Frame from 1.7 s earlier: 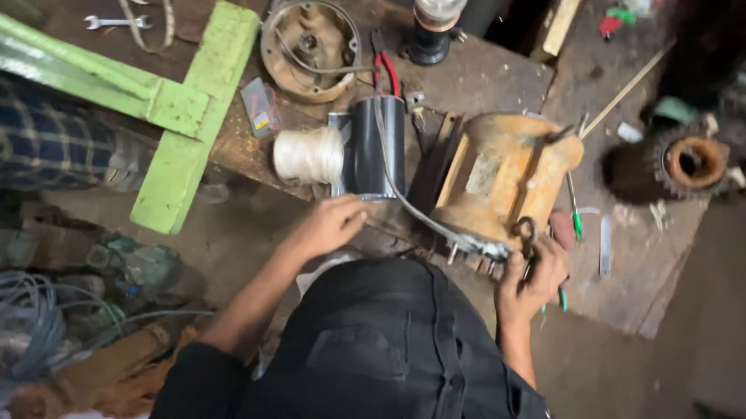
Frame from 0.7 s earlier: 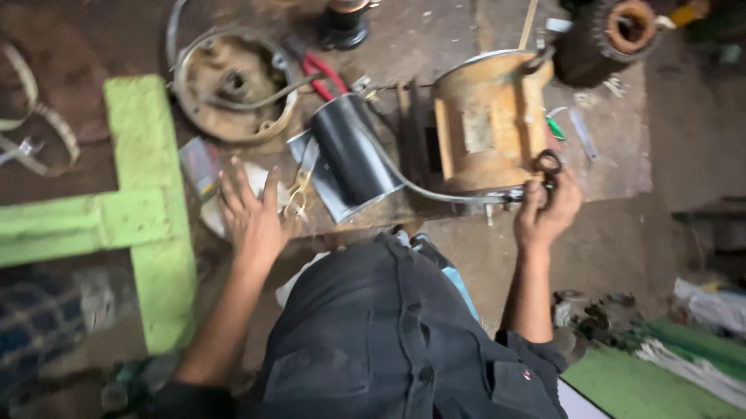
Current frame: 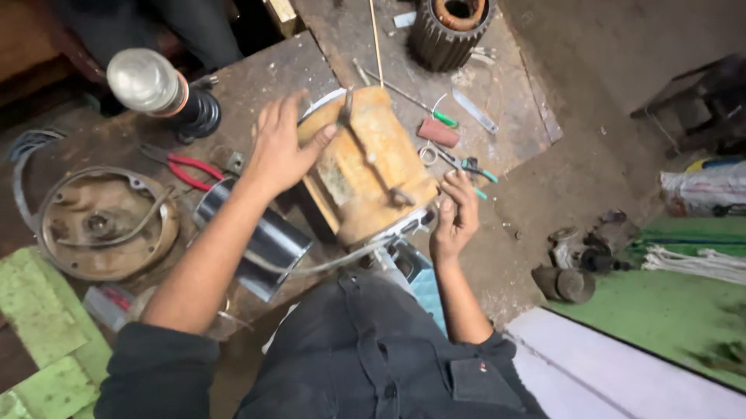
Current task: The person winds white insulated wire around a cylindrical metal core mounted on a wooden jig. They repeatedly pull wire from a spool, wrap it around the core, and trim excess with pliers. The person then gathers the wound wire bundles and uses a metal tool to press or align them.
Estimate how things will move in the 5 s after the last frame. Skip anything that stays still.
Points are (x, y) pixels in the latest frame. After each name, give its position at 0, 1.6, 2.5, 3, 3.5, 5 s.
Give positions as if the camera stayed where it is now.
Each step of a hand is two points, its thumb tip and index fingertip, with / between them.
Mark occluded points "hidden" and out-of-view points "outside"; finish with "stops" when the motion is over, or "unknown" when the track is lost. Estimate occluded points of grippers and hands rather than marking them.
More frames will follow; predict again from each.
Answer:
orange motor housing: (361, 163) outside outside stops
black insulation sheet roll: (259, 239) (259, 239) (259, 239) (259, 239) (259, 239) (220, 235)
left hand: (332, 129)/(302, 90) outside (188, 278)/(184, 276) (91, 238)/(74, 230) (86, 279)/(64, 275) (271, 247)/(254, 239)
right hand: (445, 200)/(442, 184) outside (447, 21)/(462, 11) (245, 213)/(238, 200) (161, 243)/(139, 238) (346, 188)/(335, 175)

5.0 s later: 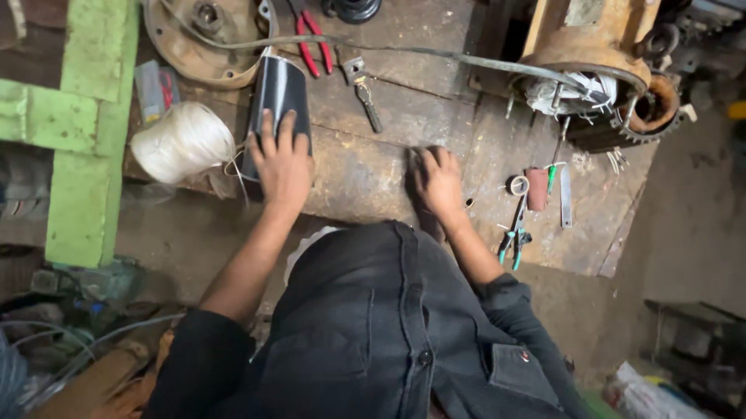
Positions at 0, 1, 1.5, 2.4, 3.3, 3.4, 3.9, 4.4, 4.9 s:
black insulation sheet roll: (280, 111) (75, 25) (130, 60) stops
metal tool with flat head: (362, 93) (456, 139) (501, 141) stops
left hand: (312, 157)/(305, 139) (86, 106)/(20, 72) (252, 136)/(250, 120) (321, 166)/(310, 164) (314, 172)/(304, 170) (313, 173)/(304, 171) (308, 184)/(303, 181) (309, 183)/(302, 182) (317, 177)/(308, 180)
right hand: (413, 165)/(415, 147) (455, 188)/(454, 172) (475, 191)/(483, 175) (503, 177)/(505, 169) (482, 190)/(488, 186) (482, 193)/(491, 189) (485, 194)/(493, 191) (486, 194)/(493, 190) (491, 196)/(497, 192)

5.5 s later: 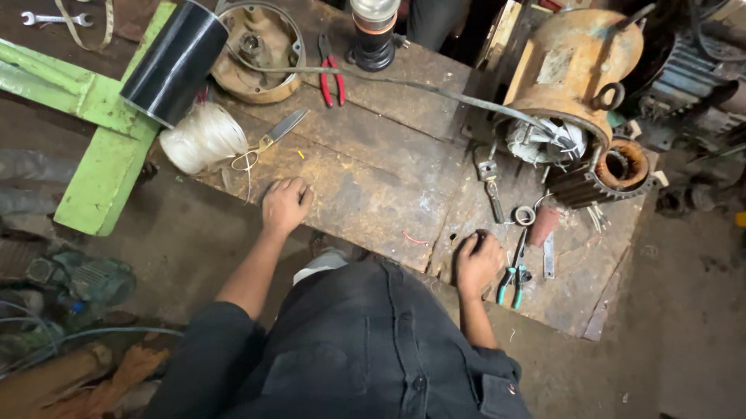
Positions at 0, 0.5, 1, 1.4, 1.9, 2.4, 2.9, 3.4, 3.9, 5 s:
thick white wire bundle: hidden hidden hidden hidden hidden hidden hidden (284, 151) (284, 151) (301, 120)
left hand: (311, 187)/(301, 192) (312, 187)/(302, 191) (312, 187)/(301, 190) (329, 133)/(328, 117) (373, 145)/(372, 123) (292, 199)/(285, 188) (187, 224)/(178, 216) (292, 235)/(292, 228) (317, 185)/(310, 155) (342, 162)/(343, 150)
right hand: (474, 237)/(480, 233) (474, 237)/(480, 234) (473, 236)/(478, 233) (472, 235)/(478, 231) (474, 236)/(480, 232) (471, 234)/(478, 231) (470, 222)/(479, 221) (471, 236)/(477, 232) (470, 236)/(477, 234) (369, 197)/(388, 181)

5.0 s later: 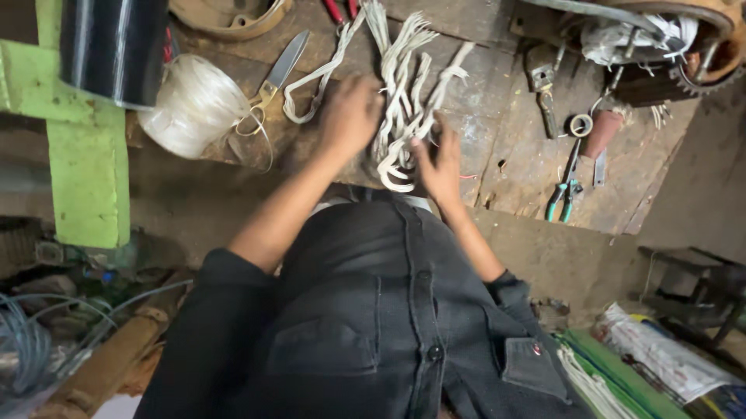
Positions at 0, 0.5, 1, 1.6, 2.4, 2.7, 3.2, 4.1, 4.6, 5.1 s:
wide white wire loop: hidden hidden hidden hidden hidden hidden (412, 136) (412, 136) (412, 136) (374, 155)
knotted white wire bundle: (441, 91) (437, 103) (431, 119) (432, 116) (427, 134) (426, 140) (437, 124) stops
thick white wire bundle: (396, 111) (398, 119) (408, 115) (415, 85) (415, 113) (409, 98) (481, 137) stops
left hand: (384, 103)/(381, 86) (402, 105)/(400, 96) (391, 122)/(384, 97) (380, 108)/(383, 100) (409, 111)/(404, 107) (397, 110)/(383, 103) (462, 139)/(465, 131) (354, 148)/(347, 137) (365, 169)/(348, 152) (411, 128)/(412, 112)
right hand: (421, 141)/(439, 116) (425, 137)/(438, 124) (431, 143)/(444, 122) outside (431, 115)/(426, 110) (429, 119)/(424, 114) (479, 138)/(460, 125) (497, 179)/(502, 163) (538, 187)/(556, 176) (550, 196)/(577, 178)

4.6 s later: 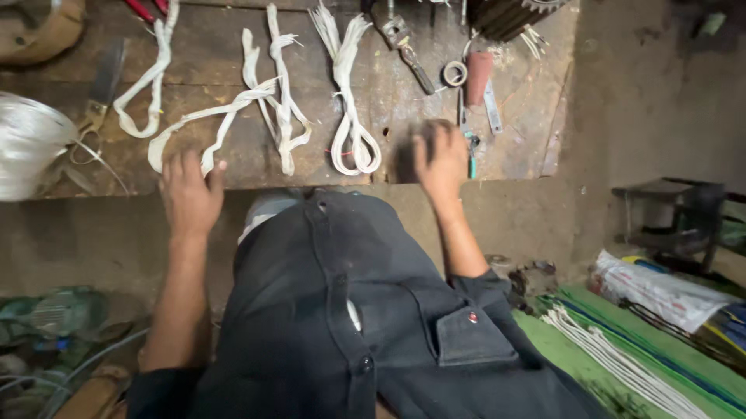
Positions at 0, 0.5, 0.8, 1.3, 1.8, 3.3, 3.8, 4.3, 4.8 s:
teal-handled long-nose pliers: (469, 142) (462, 136) (462, 153) (307, 130) (362, 115) (244, 122) (239, 117) (248, 135) (251, 135)
wide white wire loop: (210, 119) (167, 142) (165, 134) (179, 127) (179, 123) (193, 143) (182, 109) (164, 111) (179, 115)
left hand: (225, 165)/(199, 151) (245, 108)/(238, 90) (256, 101)/(260, 86) (261, 87)/(254, 73) (202, 85)/(204, 80) (225, 130)/(225, 130) (227, 131)/(225, 126) (239, 152)/(207, 144) (245, 155)/(200, 154)
right hand: (418, 143)/(433, 126) (450, 151)/(469, 126) (462, 149)/(463, 140) (277, 157)/(308, 119) (333, 125)/(356, 107) (245, 153)/(247, 117) (240, 149)/(241, 113) (244, 170)/(239, 125) (237, 180)/(238, 127)

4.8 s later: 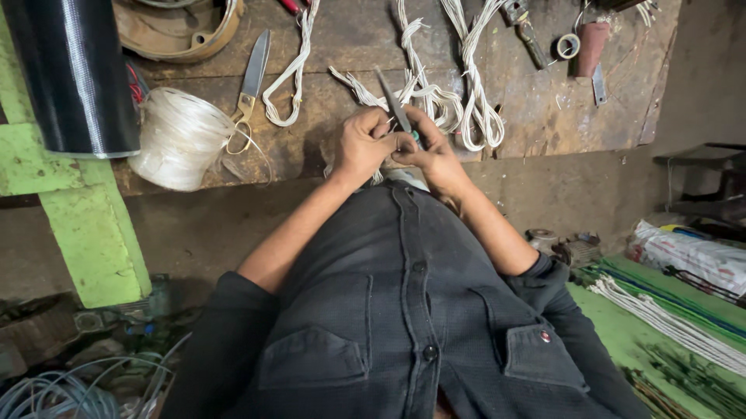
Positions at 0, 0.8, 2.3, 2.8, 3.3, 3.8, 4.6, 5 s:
teal-handled long-nose pliers: (402, 119) (527, 70) (547, 107) (520, 63) (508, 60) (517, 68) (544, 75) (561, 78)
thick white wire bundle: (476, 81) (476, 81) (487, 84) (481, 94) (480, 97) (491, 101) (485, 88) (475, 89)
left hand: (410, 137)/(371, 138) (391, 120)/(356, 139) (500, 41)/(492, 37) (500, 62)/(491, 63) (500, 69)/(491, 72) (529, 83)/(496, 83) (535, 76)/(495, 93) (487, 38)/(481, 47)
right hand: (400, 161)/(399, 111) (485, 98)/(529, 52) (538, 126)/(542, 103) (525, 89)/(529, 53) (517, 88)/(518, 54) (516, 111)/(510, 62) (527, 99)/(538, 54) (560, 102)/(572, 68)

